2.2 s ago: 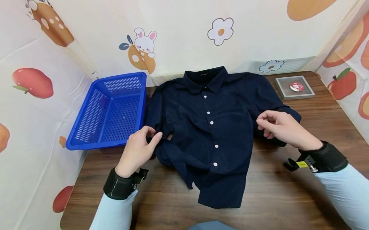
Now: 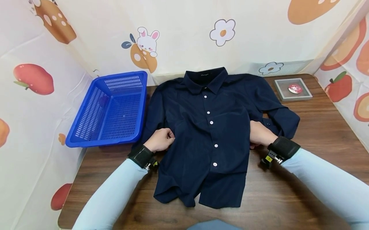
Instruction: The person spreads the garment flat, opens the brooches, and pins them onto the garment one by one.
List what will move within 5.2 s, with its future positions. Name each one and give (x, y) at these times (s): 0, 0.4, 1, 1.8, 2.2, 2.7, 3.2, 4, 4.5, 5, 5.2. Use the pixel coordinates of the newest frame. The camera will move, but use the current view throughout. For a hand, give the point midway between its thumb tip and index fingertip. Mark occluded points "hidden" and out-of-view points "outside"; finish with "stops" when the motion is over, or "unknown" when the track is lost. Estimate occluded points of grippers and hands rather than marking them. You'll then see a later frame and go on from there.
navy button-up shirt: (210, 134) (210, 134) (210, 136) (211, 138) (211, 138) (211, 139) (211, 139) (212, 141) stops
left hand: (174, 140) (171, 139) (159, 139) (156, 141) (167, 138) (195, 123) (210, 118) (201, 124) (158, 171) (161, 163) (159, 153)

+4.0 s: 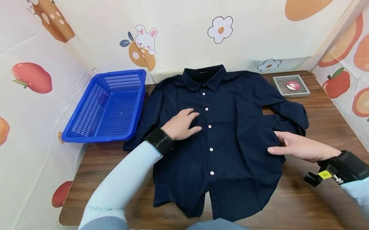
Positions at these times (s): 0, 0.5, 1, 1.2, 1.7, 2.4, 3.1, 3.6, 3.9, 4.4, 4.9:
left hand: (199, 122) (157, 168) (159, 160) (158, 150) (163, 131) (168, 152) (164, 185) (165, 161) (183, 132) (194, 105) (199, 107)
right hand: (268, 145) (283, 175) (279, 166) (276, 155) (277, 131) (270, 139) (281, 170) (281, 152) (261, 132) (237, 112) (229, 111)

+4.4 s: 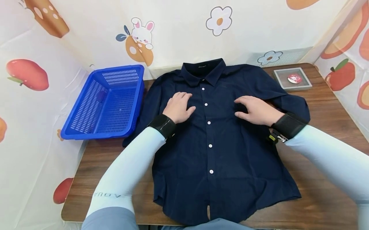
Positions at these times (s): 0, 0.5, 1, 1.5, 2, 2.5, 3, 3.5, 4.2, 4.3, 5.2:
left hand: (193, 101) (198, 103) (199, 107) unknown
right hand: (237, 108) (228, 106) (227, 110) (230, 110) (244, 101) (283, 101) (312, 103) (308, 112) (303, 112) (303, 114) (321, 107)

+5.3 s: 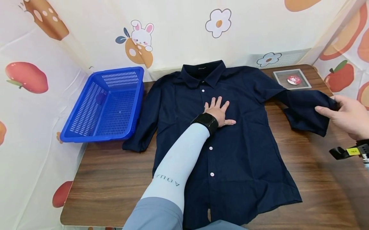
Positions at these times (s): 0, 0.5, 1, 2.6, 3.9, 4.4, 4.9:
right hand: (323, 106) (327, 103) (310, 123) (307, 118) unknown

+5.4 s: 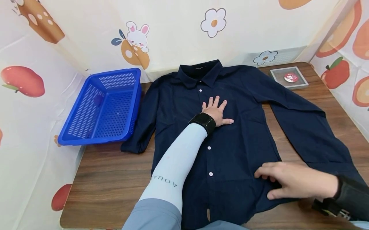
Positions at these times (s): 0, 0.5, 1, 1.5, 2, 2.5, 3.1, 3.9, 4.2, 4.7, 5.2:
right hand: (264, 187) (270, 211) (267, 210) (275, 193) (285, 196) (275, 169) (226, 121) (192, 119) unknown

